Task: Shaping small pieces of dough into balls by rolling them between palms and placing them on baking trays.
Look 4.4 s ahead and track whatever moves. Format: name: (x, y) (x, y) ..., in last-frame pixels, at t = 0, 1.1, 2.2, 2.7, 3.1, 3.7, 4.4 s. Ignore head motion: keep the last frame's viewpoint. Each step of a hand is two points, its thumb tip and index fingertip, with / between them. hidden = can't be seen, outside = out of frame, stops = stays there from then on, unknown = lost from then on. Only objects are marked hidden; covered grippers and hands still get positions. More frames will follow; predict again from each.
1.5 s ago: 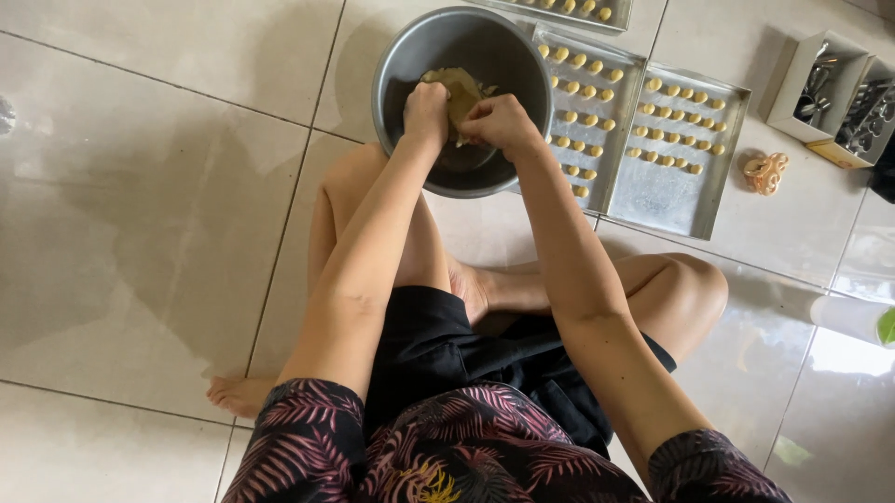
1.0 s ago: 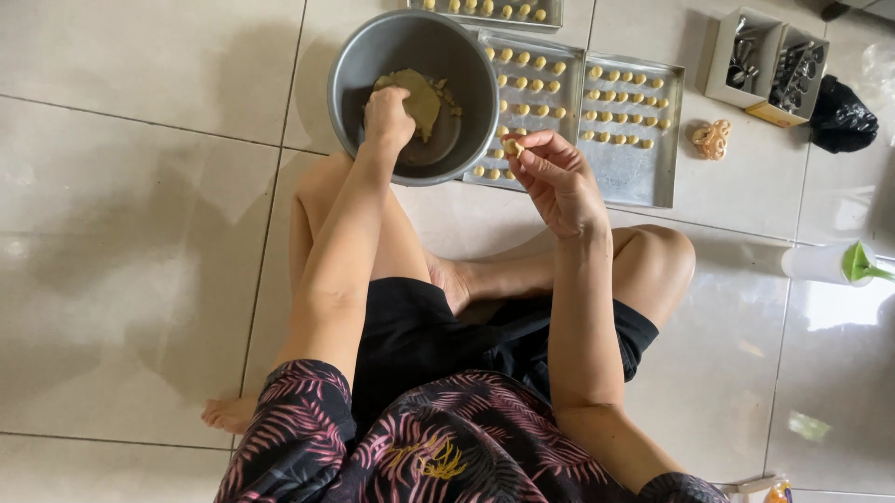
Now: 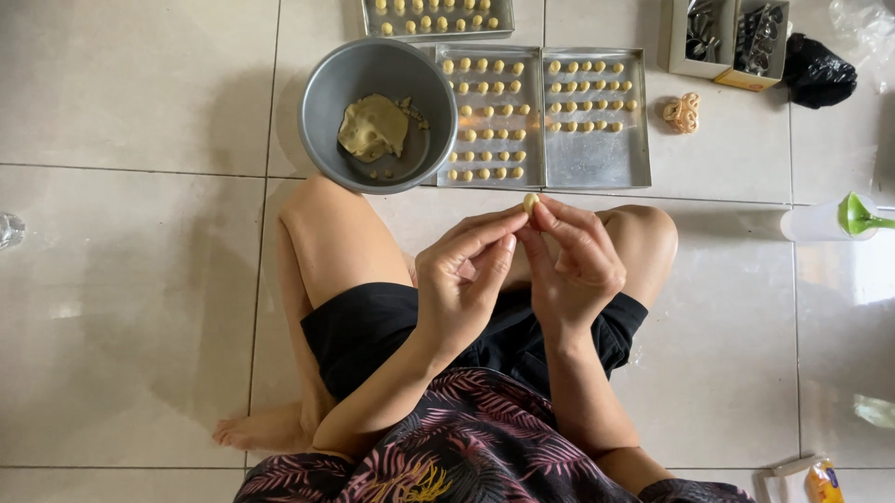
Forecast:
small yellow dough ball: (530, 203) (530, 236) (520, 230) (517, 235) (524, 246) (534, 252) (533, 246)
left hand: (513, 235)/(526, 214) (520, 231)/(533, 228) (525, 239)/(528, 223) (509, 237)/(510, 193) (520, 250)/(510, 182) (528, 256)/(524, 229) (533, 255)/(527, 246)
right hand: (514, 221)/(536, 205) (529, 238)/(541, 226) (530, 231)/(533, 232) (518, 230)/(524, 223) (534, 249)/(540, 203) (533, 256)/(528, 233) (541, 272)/(530, 227)

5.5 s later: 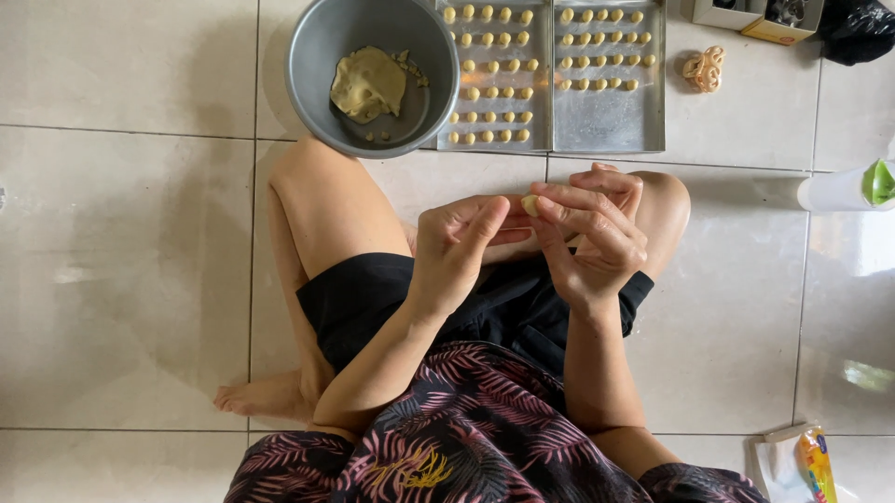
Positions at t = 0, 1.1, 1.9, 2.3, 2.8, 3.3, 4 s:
small yellow dough ball: (531, 204) hidden hidden (478, 211) hidden hidden hidden
left hand: (507, 198)/(528, 203) (439, 150)/(549, 122) (388, 139)/(497, 81) (418, 118)/(529, 84) (439, 122)/(548, 89) (438, 128)/(545, 92) (438, 131)/(535, 99)
right hand: (519, 210)/(533, 201) (456, 276)/(477, 109) (450, 298)/(458, 143) (596, 236)/(579, 113) (491, 210)/(479, 200) (494, 209)/(489, 203) (477, 215)/(473, 197)

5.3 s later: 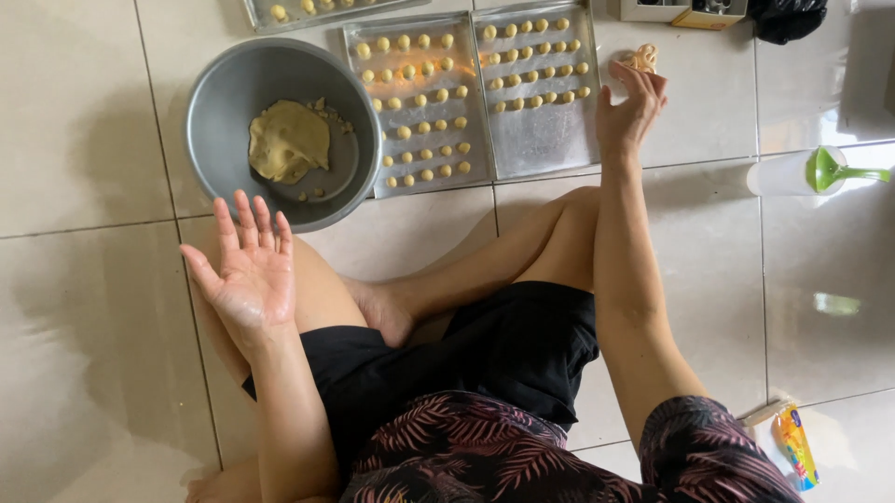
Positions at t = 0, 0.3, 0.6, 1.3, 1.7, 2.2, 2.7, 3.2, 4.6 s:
left hand: (183, 253)/(222, 202) (237, 161)/(230, 141) (297, 149)/(292, 126) (276, 178)/(270, 156) (277, 177)/(273, 155) (276, 172)/(271, 150) (276, 170)/(272, 150) (292, 144)/(278, 108) (309, 112)/(313, 116)
right hand: (605, 92)/(610, 66) (523, 148)/(513, 129) (521, 95)/(509, 77) (587, 99)/(582, 86) (581, 105)/(580, 95) (592, 103)/(583, 90) (572, 98)/(571, 85) (518, 107)/(505, 98) (367, 164)/(357, 156)

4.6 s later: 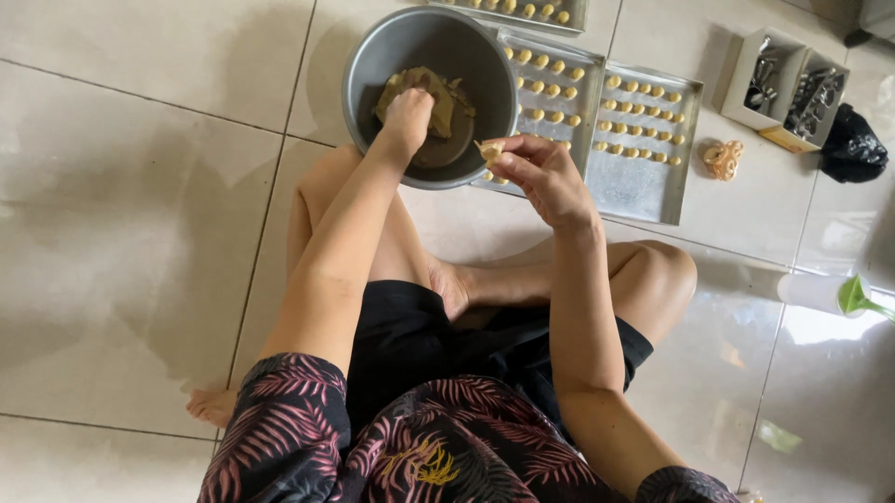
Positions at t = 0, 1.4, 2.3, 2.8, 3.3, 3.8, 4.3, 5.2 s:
small yellow dough ball: (489, 152) (632, 288) (592, 316) (595, 319) (591, 318) (581, 313) (556, 290) (516, 252)
left hand: (423, 106)/(424, 111) (609, 337)/(627, 297) (599, 322)/(600, 297) (592, 323)/(593, 304) (595, 329)/(597, 305) (593, 325)/(595, 295) (565, 300)/(558, 287) (482, 241)/(503, 168)
right hand: (503, 160)/(494, 150) (627, 289)/(640, 281) (582, 321)/(597, 304) (592, 314)/(596, 318) (594, 304)/(594, 315) (573, 310)/(585, 318) (566, 283)/(575, 299) (507, 249)/(517, 245)

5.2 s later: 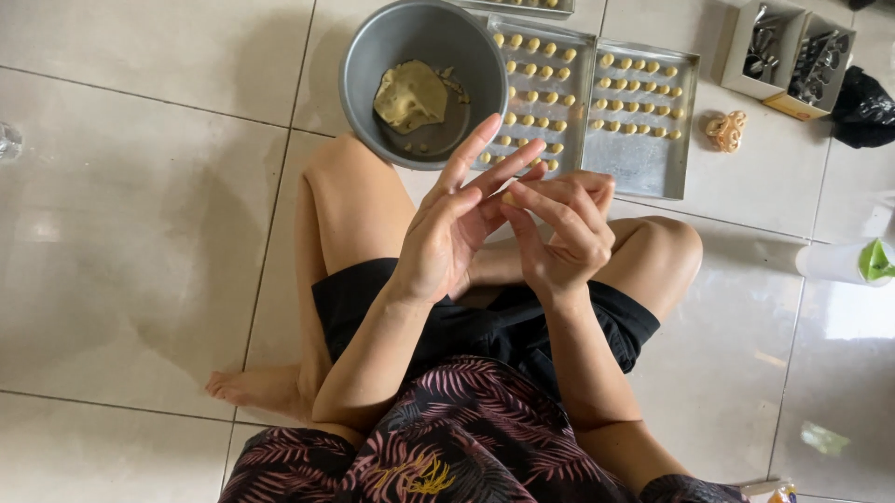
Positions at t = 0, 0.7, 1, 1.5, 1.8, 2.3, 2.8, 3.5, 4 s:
small yellow dough ball: (509, 197) hidden hidden hidden (545, 231) (613, 181) (613, 155) stops
left hand: (477, 188)/(498, 120) (460, 264)/(526, 143) (477, 297)/(551, 153) (499, 147)/(601, 129) (506, 128)/(609, 114) (441, 141)/(521, 117) (399, 134)/(463, 104) (398, 84)/(395, 63) (423, 128)/(427, 124)
right hand: (504, 202)/(511, 192) (477, 291)/(478, 134) (491, 292)/(494, 138) (491, 290)/(498, 126) (671, 240)/(657, 141) (597, 195)/(612, 167) (605, 161)/(607, 151) (615, 111)/(621, 93) (450, 136)/(442, 133)

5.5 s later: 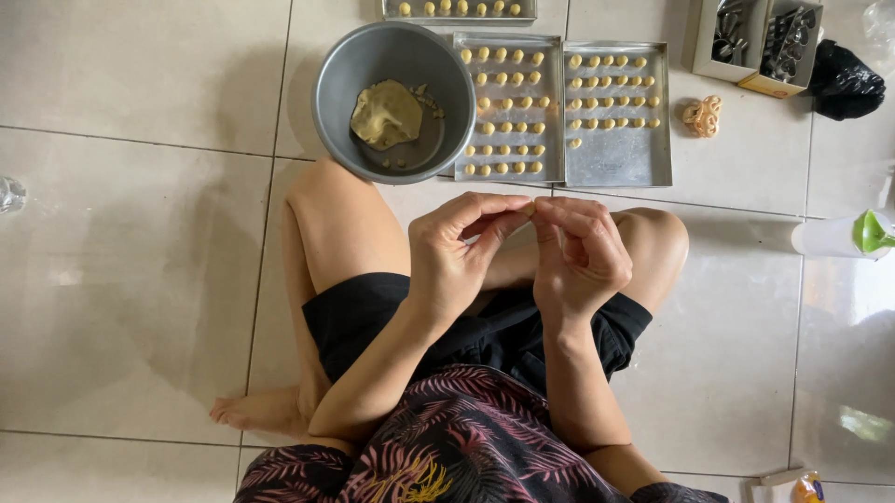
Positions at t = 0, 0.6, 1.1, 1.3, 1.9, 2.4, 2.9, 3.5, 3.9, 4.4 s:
small yellow dough ball: (530, 208) (561, 222) (552, 239) (536, 242) (546, 277) (513, 208) (508, 212) (503, 216) (531, 199) (600, 155)
left hand: (528, 214)/(525, 200) (535, 264)/(563, 244) (539, 255)/(534, 238) (540, 259)/(529, 241) (545, 278)/(543, 268) (502, 148)/(578, 119) (427, 148)/(544, 99) (459, 127)/(553, 110) (467, 125)/(566, 101) (338, 146)/(402, 106)
right hand: (532, 204)/(540, 208) (564, 235)/(578, 217) (539, 232)/(551, 246) (517, 259)/(528, 258) (542, 279)/(541, 271) (563, 210)/(567, 122) (465, 289)/(440, 147) (648, 196)/(546, 78) (527, 210)/(530, 189) (596, 159)/(594, 148)

